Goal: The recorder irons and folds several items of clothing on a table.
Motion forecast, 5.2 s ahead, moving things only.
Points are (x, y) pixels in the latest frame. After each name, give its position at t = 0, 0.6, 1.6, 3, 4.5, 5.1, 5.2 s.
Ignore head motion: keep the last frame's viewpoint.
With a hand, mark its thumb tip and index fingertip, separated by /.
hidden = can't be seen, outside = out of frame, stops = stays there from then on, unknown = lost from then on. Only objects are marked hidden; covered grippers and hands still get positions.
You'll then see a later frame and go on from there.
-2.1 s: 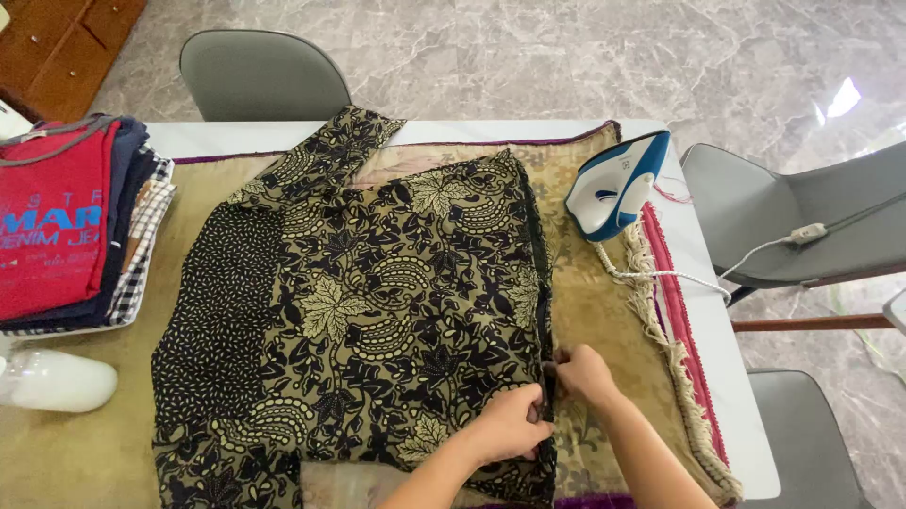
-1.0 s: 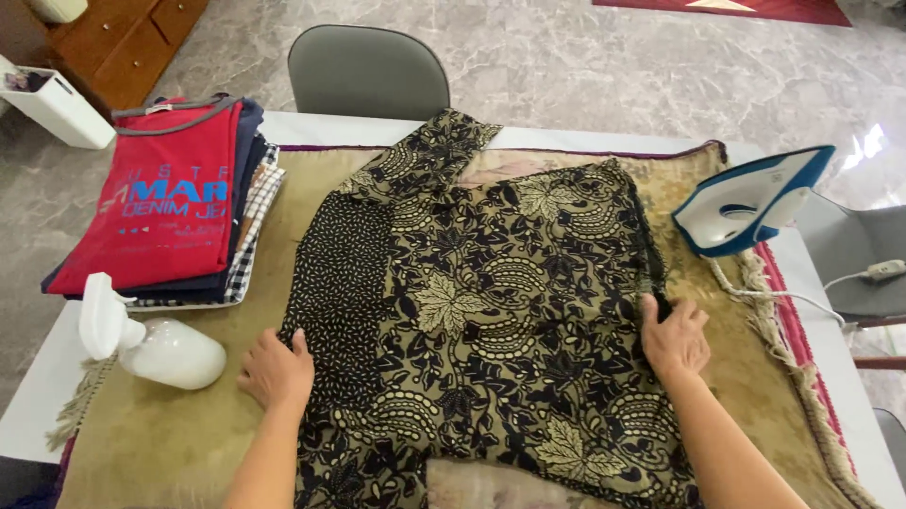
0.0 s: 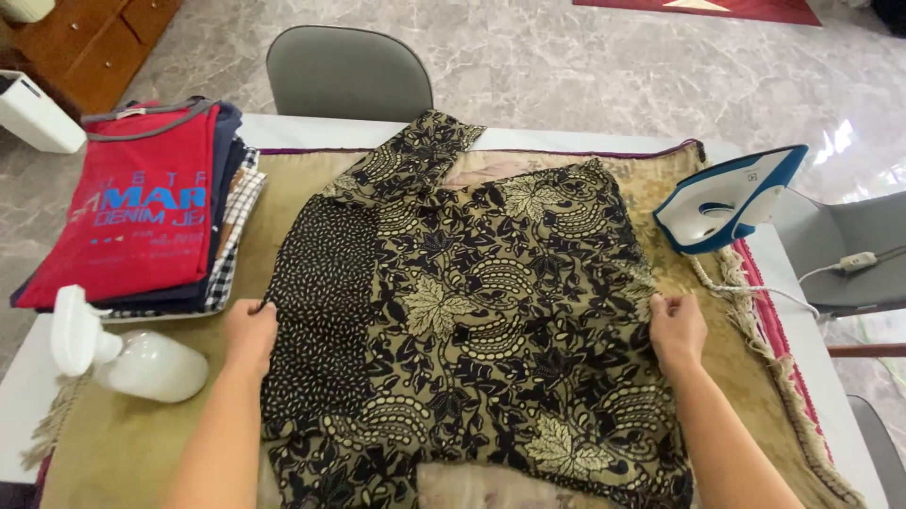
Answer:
blue and white iron: (728, 202) (728, 202) (713, 199) (359, 337) (624, 357) (723, 196) (717, 197)
left hand: (273, 302)/(267, 306) (273, 334)/(263, 330) (329, 313)/(314, 305) (278, 319)/(278, 325) (459, 350)/(448, 314) (467, 320)/(456, 308) (471, 313)/(460, 306)
right hand: (655, 296)/(669, 305) (652, 366)/(668, 359) (712, 209)/(735, 210) (329, 343)/(356, 316) (601, 358)/(623, 337) (725, 206)/(735, 207) (713, 210)/(726, 210)

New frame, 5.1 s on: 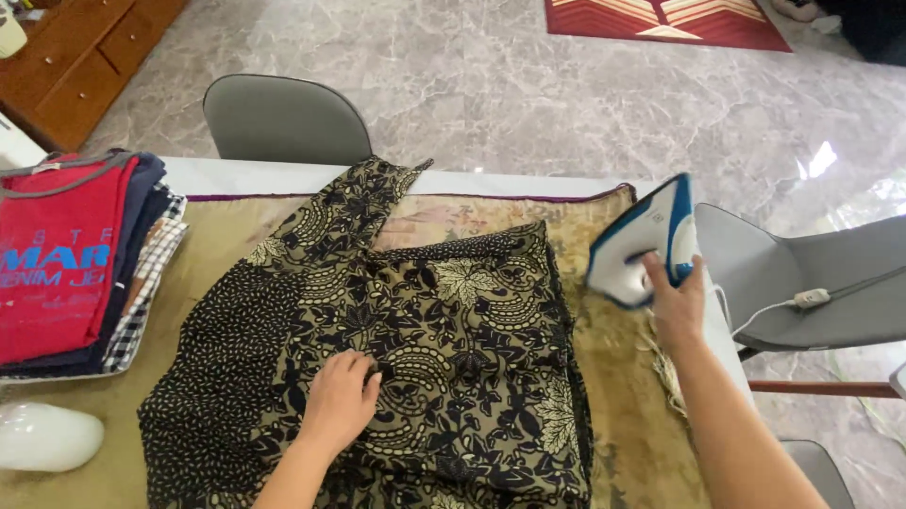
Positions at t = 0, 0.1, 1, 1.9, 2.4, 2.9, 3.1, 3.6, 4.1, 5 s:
black and olive batik shirt: (375, 375) (375, 375) (386, 363) (384, 344) (385, 352) (364, 364) (363, 372) (367, 388) (363, 388) (379, 368)
left hand: (377, 376)/(370, 361) (381, 369)/(373, 360) (238, 290)/(219, 278) (227, 290)/(218, 293) (202, 297)/(198, 298) (285, 403)/(268, 369) (261, 427)/(246, 394) (183, 463)/(147, 444) (354, 456)/(355, 419) (515, 376)/(514, 357)
right hand: (645, 258)/(660, 257) (636, 260)/(653, 259) (535, 255)/(547, 229) (522, 226)/(533, 205) (535, 213)/(537, 209) (537, 336)/(546, 318) (561, 385)/(582, 391) (571, 441)/(591, 450) (376, 455)/(378, 414) (563, 417)/(588, 391)

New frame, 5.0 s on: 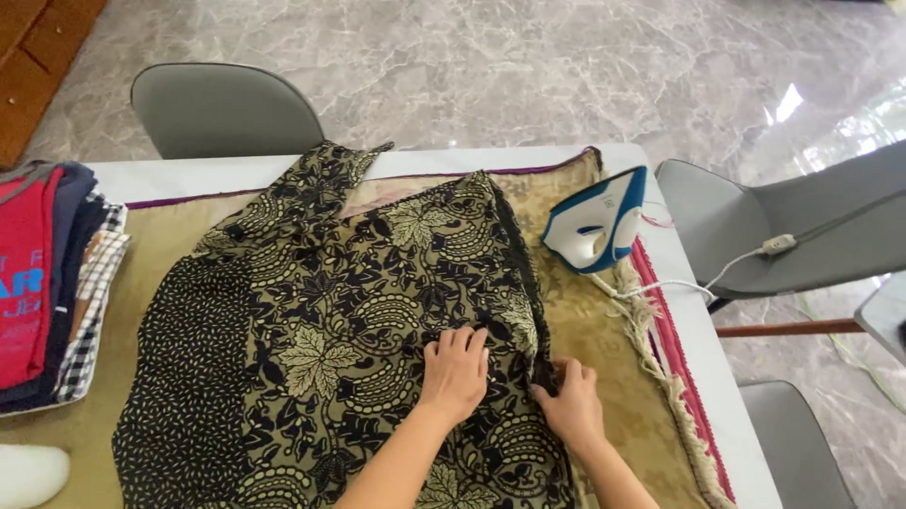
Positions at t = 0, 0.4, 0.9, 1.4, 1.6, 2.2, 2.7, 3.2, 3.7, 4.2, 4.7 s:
black and olive batik shirt: (347, 361) (355, 363) (362, 356) (355, 368) (355, 368) (355, 368) (380, 356) (371, 345) (375, 340) (377, 346) (384, 326)
blue and white iron: (597, 222) (597, 222) (597, 222) (595, 228) (603, 216) (411, 459) outside (138, 504) (150, 462) (211, 363) (227, 282)
left hand: (485, 353)/(484, 334) (486, 367)/(473, 326) (485, 369)/(467, 323) (523, 402)/(514, 356) (499, 450)/(496, 392) outside (160, 454)/(160, 463) (176, 504)/(144, 494) (173, 507)/(146, 502) (175, 394)/(152, 381) (171, 347)/(182, 326)
right hand: (538, 387)/(561, 359) (582, 430)/(586, 409) (554, 309)/(562, 314) (578, 264)/(626, 255) (614, 239)/(635, 223) (403, 434)/(441, 408) (347, 507)/(388, 467) (160, 493)/(198, 445) (153, 444)/(202, 413) (207, 358)/(255, 327) (225, 285)/(260, 259)

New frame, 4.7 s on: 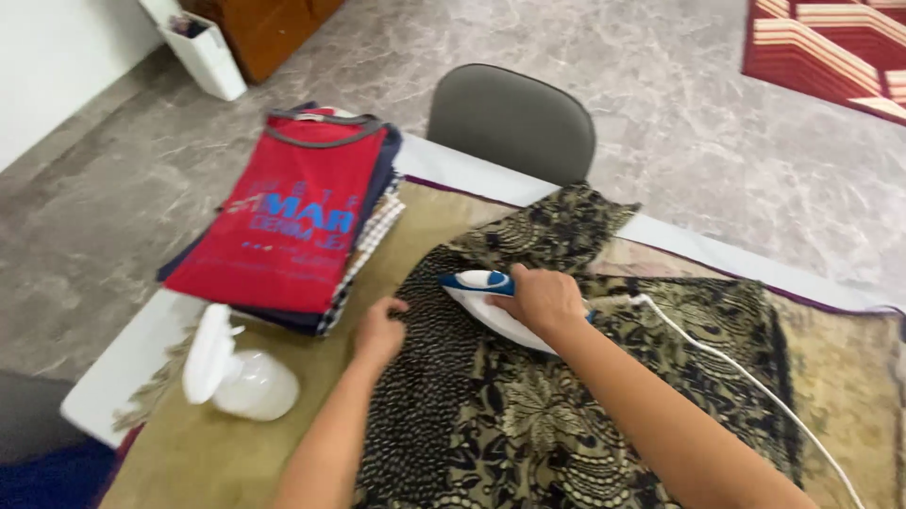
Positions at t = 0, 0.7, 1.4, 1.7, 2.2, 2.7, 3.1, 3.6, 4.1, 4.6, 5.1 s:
black and olive batik shirt: (566, 389) (564, 414) stops
blue and white iron: (507, 308) (657, 328) (787, 383) (792, 375) (777, 417) (793, 427) (598, 380) outside outside outside outside
left hand: (391, 326)/(402, 309) (493, 325)/(480, 287) (509, 333)/(500, 295) (600, 369)/(602, 321) (587, 371)/(586, 330) (515, 376)/(513, 344) (455, 377)/(465, 332) (474, 393)/(474, 356) (436, 475)/(435, 424) (399, 475)/(396, 428) outside/(593, 456)
right hand: (487, 303)/(524, 290) (631, 323)/(665, 318) (763, 365)/(795, 385) (767, 350)/(800, 378) (744, 416)/(777, 407) (757, 411)/(800, 414) (566, 377)/(597, 358) (783, 482)/(833, 507) outside outside outside

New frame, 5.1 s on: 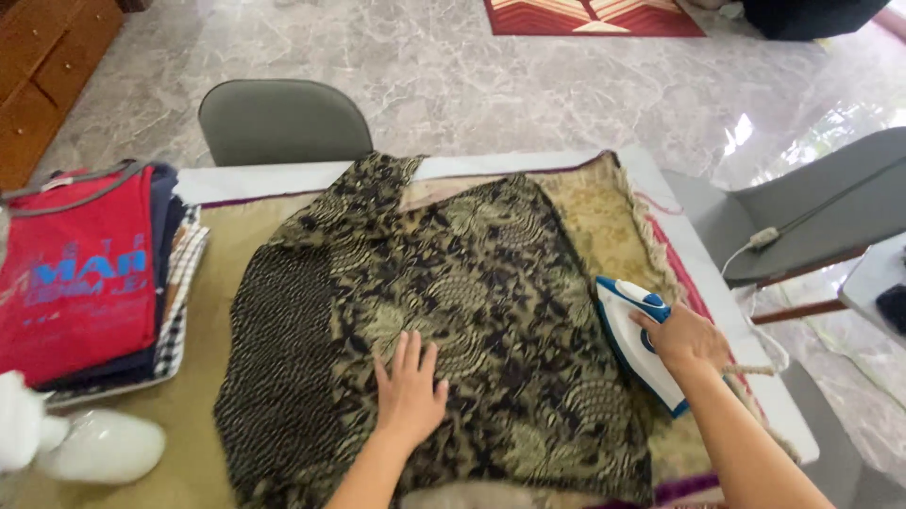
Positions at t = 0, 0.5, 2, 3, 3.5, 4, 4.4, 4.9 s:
black and olive batik shirt: (425, 339) (425, 339) (424, 343) (406, 298) (417, 308) (411, 289) (423, 287) (399, 293)
blue and white iron: (644, 339) (619, 206) (613, 226) stops
left hand: (440, 383)/(426, 345) (463, 358)/(445, 326) (251, 477)/(212, 484) (235, 318)/(239, 316) (247, 360)/(235, 337) (255, 353)/(255, 329) (267, 345)/(252, 329) (258, 344)/(250, 339)
right hand: (631, 316)/(664, 320) (610, 231)/(632, 232) (598, 456)/(601, 457) (564, 255)/(571, 248) (359, 472)/(389, 494) (407, 280)/(409, 288) (455, 334)/(473, 311) (450, 146)/(444, 148)

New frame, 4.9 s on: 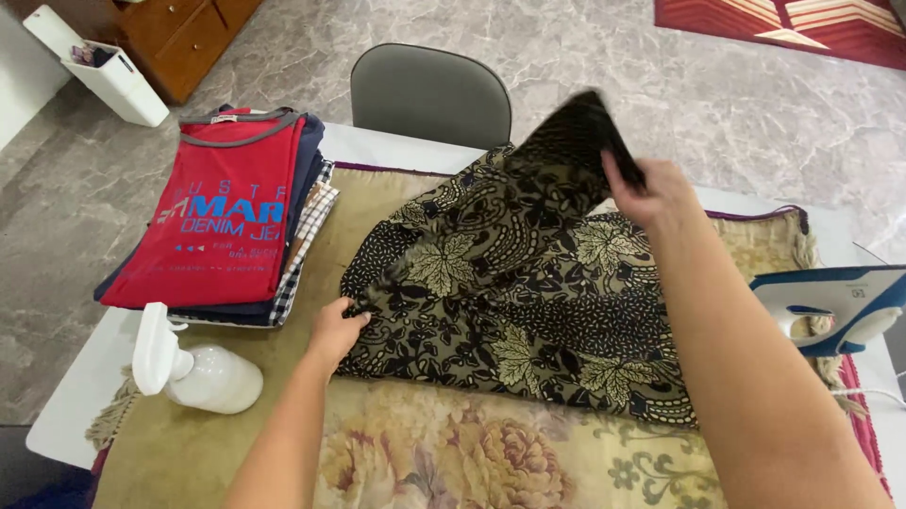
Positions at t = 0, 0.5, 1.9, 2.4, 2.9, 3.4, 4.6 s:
black and olive batik shirt: (510, 297) (523, 311) (534, 310) (530, 383) (536, 404) (529, 385) (514, 439)
left hand: (368, 316)/(360, 308) (366, 318)/(363, 309) (336, 345)/(339, 346) (316, 421)/(317, 420) (427, 426)/(425, 403) (408, 278)/(384, 266) (358, 360)/(349, 349)
right hand: (628, 156)/(619, 157) (684, 188)/(669, 187) (731, 402)/(731, 407) outside (671, 478)/(664, 461) (668, 323)/(644, 283) (513, 299)/(520, 295)

